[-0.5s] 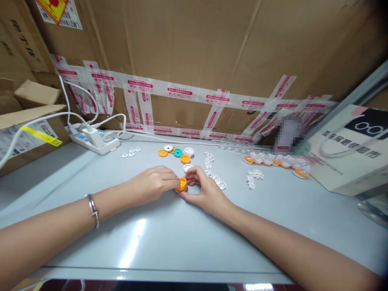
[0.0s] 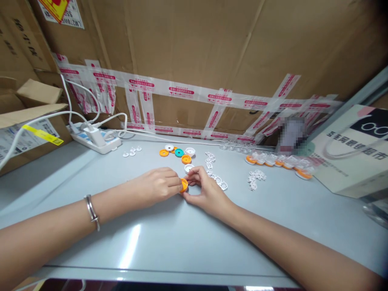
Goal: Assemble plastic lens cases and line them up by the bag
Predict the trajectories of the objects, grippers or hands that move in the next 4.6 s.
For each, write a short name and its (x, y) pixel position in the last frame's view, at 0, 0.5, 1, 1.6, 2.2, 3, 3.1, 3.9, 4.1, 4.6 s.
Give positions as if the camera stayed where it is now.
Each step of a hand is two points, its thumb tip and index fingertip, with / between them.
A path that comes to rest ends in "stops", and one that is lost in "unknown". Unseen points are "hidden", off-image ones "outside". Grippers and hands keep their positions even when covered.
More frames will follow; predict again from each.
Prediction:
orange round plastic cap: (184, 185) (185, 184) (184, 185) (181, 174) (185, 172) (182, 177) (183, 178) (181, 191) (180, 188) (180, 186)
white round plastic base: hidden hidden hidden (181, 180) (190, 171) (187, 178) (187, 180) hidden hidden hidden
small white flat figure piece: hidden hidden hidden hidden hidden hidden hidden hidden (249, 176) (207, 157)
left hand: (178, 192)/(180, 193) (179, 193)/(176, 195) (177, 191)/(178, 194) (178, 180)/(179, 181) (179, 179)/(187, 177) (182, 182)/(187, 174) (183, 183)/(187, 176) (178, 197)/(191, 190) (179, 194)/(190, 187) (182, 186)/(187, 171)
right hand: (184, 194)/(188, 178) (184, 194)/(190, 179) (184, 195)/(189, 179) (187, 180)/(195, 170) (195, 174)/(189, 170) (190, 175)/(186, 175) (190, 174)/(185, 174) (256, 173)/(253, 172) (251, 178)/(252, 176) (214, 163)/(207, 162)

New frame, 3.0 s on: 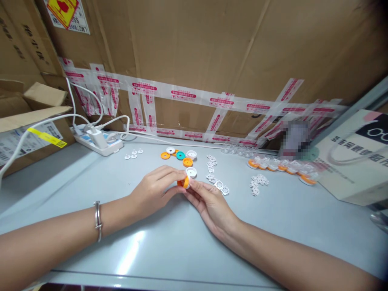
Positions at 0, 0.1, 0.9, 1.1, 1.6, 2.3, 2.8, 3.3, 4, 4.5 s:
orange round plastic cap: (184, 182) (184, 183) (182, 195) (181, 192) (182, 191) (184, 193) stops
small white flat figure piece: hidden hidden hidden (251, 182) (209, 163) (186, 172) (170, 133) (195, 181) stops
white plastic cutout frame: hidden hidden (225, 192) (225, 192) (225, 192) (225, 192) (224, 192) (209, 187) (198, 184) (196, 185)
left hand: (183, 187)/(189, 179) (184, 188)/(189, 182) (179, 202)/(192, 195) (180, 200)/(191, 192) (184, 191)/(189, 176) (180, 179)/(183, 178) (170, 142)/(170, 148) (188, 187)/(188, 190) (184, 185)/(182, 189) (188, 188)/(184, 194)
right hand: (192, 181)/(188, 181) (192, 179)/(187, 179) (259, 179)/(256, 177) (254, 184)/(254, 182) (216, 169)/(209, 168) (196, 188)/(182, 176) (220, 188)/(223, 186) (206, 180)/(212, 176) (197, 188)/(194, 176) (197, 185)/(195, 176)

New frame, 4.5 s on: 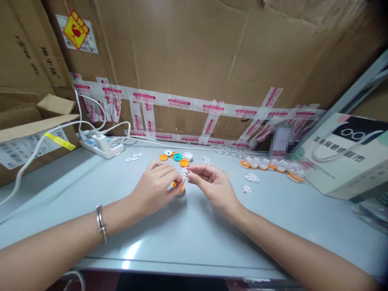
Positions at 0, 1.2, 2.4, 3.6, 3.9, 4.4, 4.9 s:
small white flat figure piece: (185, 174) (188, 177) (181, 163) (185, 174) (185, 175) (184, 174) (189, 172)
white plastic cutout frame: (186, 175) (190, 176) (181, 163) (185, 174) (185, 175) (185, 174) hidden
small white cutout face piece: hidden hidden (205, 163) (187, 174) (186, 174) (186, 173) (190, 171)
left hand: (181, 180)/(178, 185) (187, 182)/(186, 187) (181, 169)/(181, 172) (178, 178)/(175, 182) (178, 179)/(175, 182) (178, 179)/(175, 183) (180, 194)/(179, 181)
right hand: (188, 175)/(187, 170) (192, 178)/(188, 173) (205, 165)/(207, 165) (189, 171)/(187, 171) (188, 173)/(186, 172) (184, 181)/(187, 174) (188, 172)/(190, 170)

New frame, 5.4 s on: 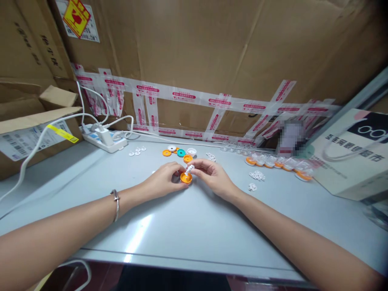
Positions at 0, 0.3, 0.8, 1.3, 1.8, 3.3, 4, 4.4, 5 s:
orange round plastic cap: (186, 178) (185, 178) (186, 178) (185, 178) (187, 178) (186, 178) (186, 179) (186, 179) (181, 167)
small white flat figure piece: (190, 170) (191, 170) (194, 169) (193, 169) (190, 169) (187, 172) (187, 175) (188, 175) (181, 162)
small white cutout face piece: (191, 168) (193, 169) (196, 169) (194, 168) (191, 167) (188, 172) (187, 174) (188, 174) (181, 161)
left hand: (188, 184)/(188, 177) (188, 184)/(188, 177) (188, 184)/(189, 177) (187, 179)/(188, 171) (189, 171)/(188, 178) (189, 183)/(189, 178) (190, 185)/(190, 178) (188, 184)/(190, 179) (184, 175)/(190, 165)
right hand: (190, 171)/(188, 166) (193, 172)/(189, 167) (194, 170)/(191, 168) (195, 171)/(193, 166) (192, 171)/(190, 167) (188, 175)/(185, 172) (189, 178)/(186, 176) (221, 143)/(218, 139) (221, 146)/(222, 141)

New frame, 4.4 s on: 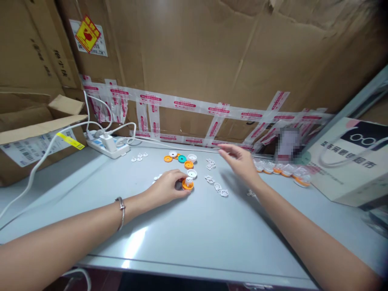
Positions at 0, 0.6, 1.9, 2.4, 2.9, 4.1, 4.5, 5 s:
orange round plastic cap: (188, 185) (184, 175) (189, 172) (185, 175) (187, 182) (184, 176) stops
small white flat figure piece: (189, 181) (183, 169) (191, 163) (187, 168) hidden hidden hidden hidden
small white cutout face piece: (189, 180) (183, 168) (191, 162) (188, 167) hidden hidden hidden hidden
clear plastic dome cover: hidden (224, 152) (191, 163) (188, 168) (191, 171) (191, 172) (189, 169) (191, 171)
left hand: (189, 190)/(191, 185) (186, 181)/(191, 172) (191, 179)/(187, 163) (190, 180)/(185, 165) (190, 185)/(186, 170) stops
right hand: (220, 151)/(218, 147) (221, 152)/(222, 148) (193, 168)/(187, 157) (187, 172)/(188, 166) (181, 175)/(192, 169) (181, 178)/(184, 168) (183, 174)/(190, 170) (181, 179)/(187, 165)

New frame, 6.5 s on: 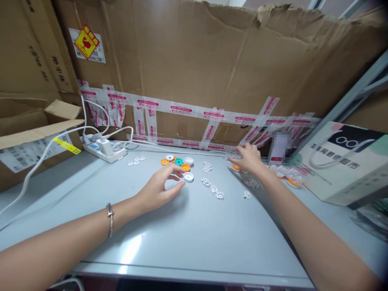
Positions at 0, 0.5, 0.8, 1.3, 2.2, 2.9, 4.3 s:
white round plastic base: (170, 158) (170, 158) (170, 158) (170, 158) (170, 158) (171, 157) (189, 200)
left hand: (183, 182)/(187, 174) (169, 163)/(170, 164) (157, 179)/(158, 182) (132, 154)/(131, 156) (186, 183)/(185, 186) (173, 155)/(173, 156) (180, 188)/(185, 198)
right hand: (229, 157)/(233, 152) (219, 176)/(219, 180) (230, 172)/(229, 178) (229, 172)/(228, 175) (227, 172)/(229, 180) (227, 173)/(228, 180) (218, 183)/(219, 190)

